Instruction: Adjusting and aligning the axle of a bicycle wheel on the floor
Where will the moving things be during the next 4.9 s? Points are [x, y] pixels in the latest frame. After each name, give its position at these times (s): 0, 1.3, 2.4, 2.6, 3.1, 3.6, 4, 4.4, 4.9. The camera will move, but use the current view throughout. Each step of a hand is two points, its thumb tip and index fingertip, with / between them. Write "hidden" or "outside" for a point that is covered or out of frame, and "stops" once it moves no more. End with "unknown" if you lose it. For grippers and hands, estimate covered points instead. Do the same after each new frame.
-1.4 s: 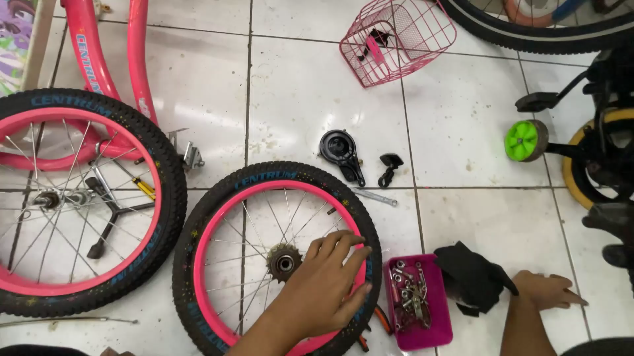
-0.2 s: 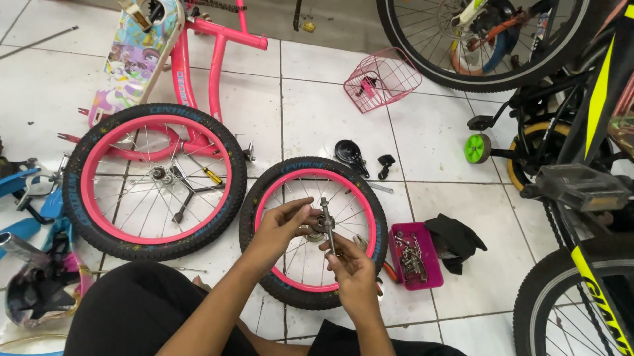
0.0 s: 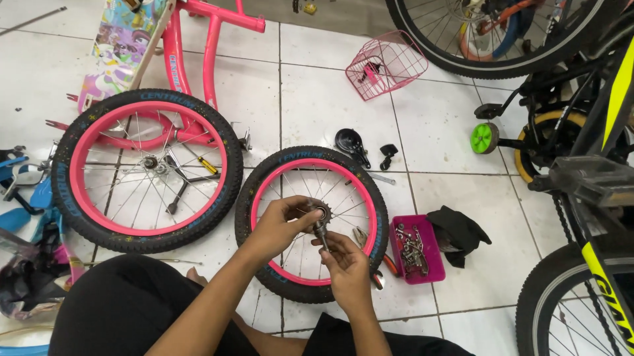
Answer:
metal wheel axle with nuts: [321, 229] [319, 215] [321, 229] [322, 223] [321, 222] [323, 213] [325, 212] [331, 218] [324, 210]
left hand: [319, 216]/[325, 208] [295, 191]/[297, 185] [306, 207]/[310, 204] [301, 197]/[303, 196] [298, 198]/[300, 195] [301, 194]/[302, 186] [305, 192]/[308, 178] [307, 200]/[305, 204] [293, 198]/[298, 193]
right hand: [322, 255]/[321, 235] [324, 228]/[335, 216] [308, 241]/[323, 216] [322, 239]/[338, 216] [318, 241]/[337, 217] [340, 237]/[347, 222] [344, 235]/[351, 223] [345, 231]/[356, 218] [351, 225]/[358, 212]

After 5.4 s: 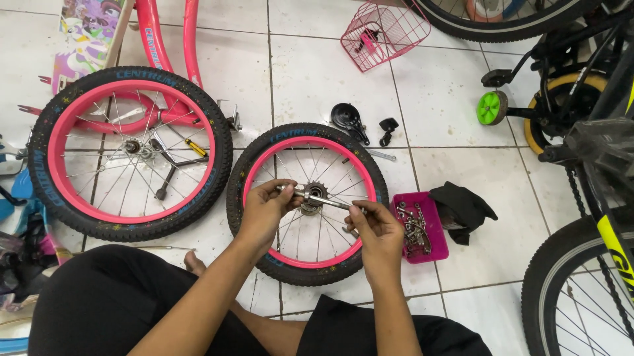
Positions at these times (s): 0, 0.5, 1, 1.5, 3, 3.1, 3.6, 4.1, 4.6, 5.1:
metal wheel axle with nuts: [323, 200] [322, 195] [321, 201] [300, 209] stops
left hand: [288, 187]/[293, 184] [304, 187]/[302, 162] [288, 171]/[279, 140] [297, 210]/[316, 209] [294, 205]/[303, 212] [293, 205]/[302, 211] [293, 207]/[303, 211] [293, 207]/[306, 210] stops
right hand: [351, 209]/[352, 203] [361, 208]/[358, 204] [353, 211]/[351, 207] [334, 213]/[334, 205] [340, 210]/[345, 198] [349, 215]/[348, 201] [349, 212]/[346, 199] [336, 214]/[342, 197] [334, 218]/[341, 205] [337, 212]/[339, 204]

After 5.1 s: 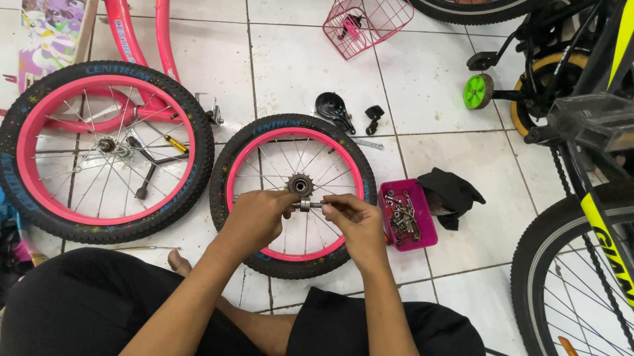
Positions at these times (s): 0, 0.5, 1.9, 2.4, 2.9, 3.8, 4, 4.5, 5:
metal wheel axle with nuts: [283, 203] [283, 203] [278, 187] [271, 177] [268, 179] [268, 180] [267, 179] [261, 177] [261, 176]
left hand: [280, 207]/[294, 209] [282, 206]/[292, 210] [282, 181]/[289, 181] [280, 187]/[281, 173] [277, 186]/[273, 175] [276, 184]/[269, 176] [277, 185]/[269, 178] [272, 182]/[262, 175] [273, 182]/[262, 174]
right hand: [322, 208]/[324, 199] [330, 202]/[331, 195] [284, 223]/[285, 223] [292, 217]/[291, 223] [302, 208]/[295, 227] [294, 215]/[295, 214] [299, 211]/[293, 219] [288, 229]/[296, 210] [288, 235]/[291, 214]

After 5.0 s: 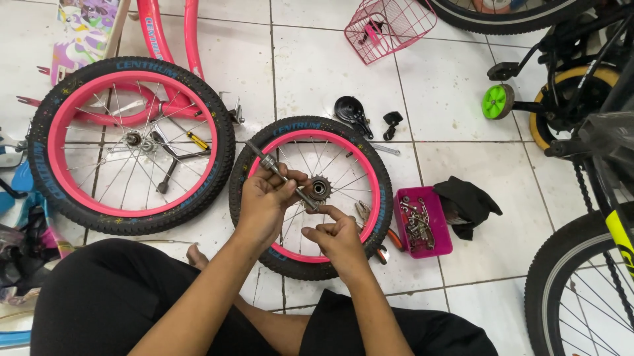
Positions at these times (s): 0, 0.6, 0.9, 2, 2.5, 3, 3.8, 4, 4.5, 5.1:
right hand: [304, 234]/[308, 214] [326, 204]/[314, 211] [318, 212]/[315, 214] [314, 211]/[314, 208] [314, 211]/[316, 203] [317, 208]/[315, 212] [327, 203]/[303, 214] [299, 229]/[307, 211] [303, 228]/[316, 197] [304, 228]/[322, 195]

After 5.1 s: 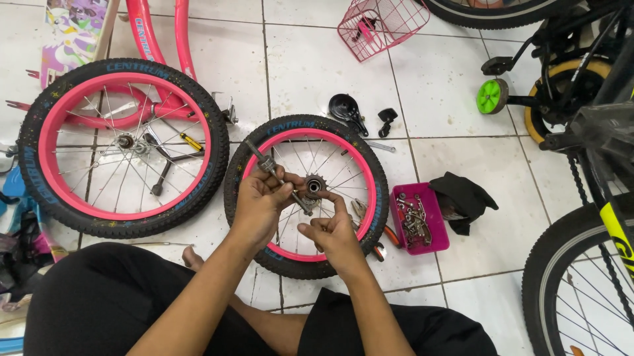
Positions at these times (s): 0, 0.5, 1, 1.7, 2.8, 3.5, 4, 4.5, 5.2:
right hand: [300, 228]/[318, 195] [308, 228]/[306, 208] [314, 209]/[303, 201] [301, 225]/[308, 203] [310, 211]/[305, 212] [316, 204]/[305, 209] [303, 217]/[312, 202] [310, 214]/[312, 203] [317, 205]/[299, 219]

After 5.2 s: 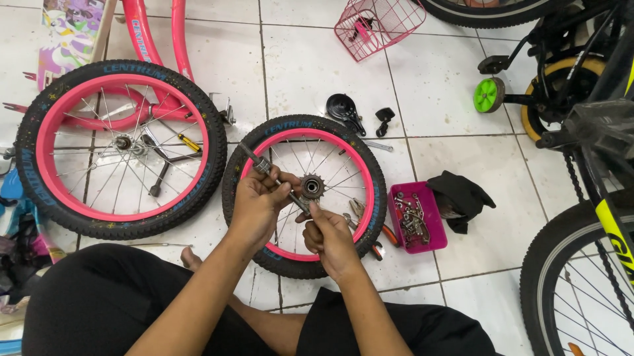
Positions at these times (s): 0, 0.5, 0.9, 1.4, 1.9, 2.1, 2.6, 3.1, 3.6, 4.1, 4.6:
metal wheel axle with nuts: [274, 178] [277, 179] [277, 180] [278, 179] [279, 180] [276, 179] [275, 178] [274, 178] [277, 178] [286, 178] [294, 176]
left hand: [289, 183]/[273, 178] [290, 184]/[274, 179] [290, 184]/[273, 180] [291, 185]/[274, 180] [292, 186]/[274, 181] [290, 184]/[273, 180] [290, 185]/[273, 180] [289, 183]/[272, 180] [293, 186]/[279, 180] [301, 184]/[302, 180] [292, 175]/[298, 168]
right hand: [315, 205]/[298, 219] [313, 206]/[299, 216] [331, 196]/[299, 223] [335, 197]/[298, 222] [328, 197]/[297, 219] [313, 207]/[305, 213] [313, 210]/[306, 212] [326, 201]/[320, 223] [305, 210]/[298, 218] [311, 209]/[304, 223] [319, 207]/[312, 220]

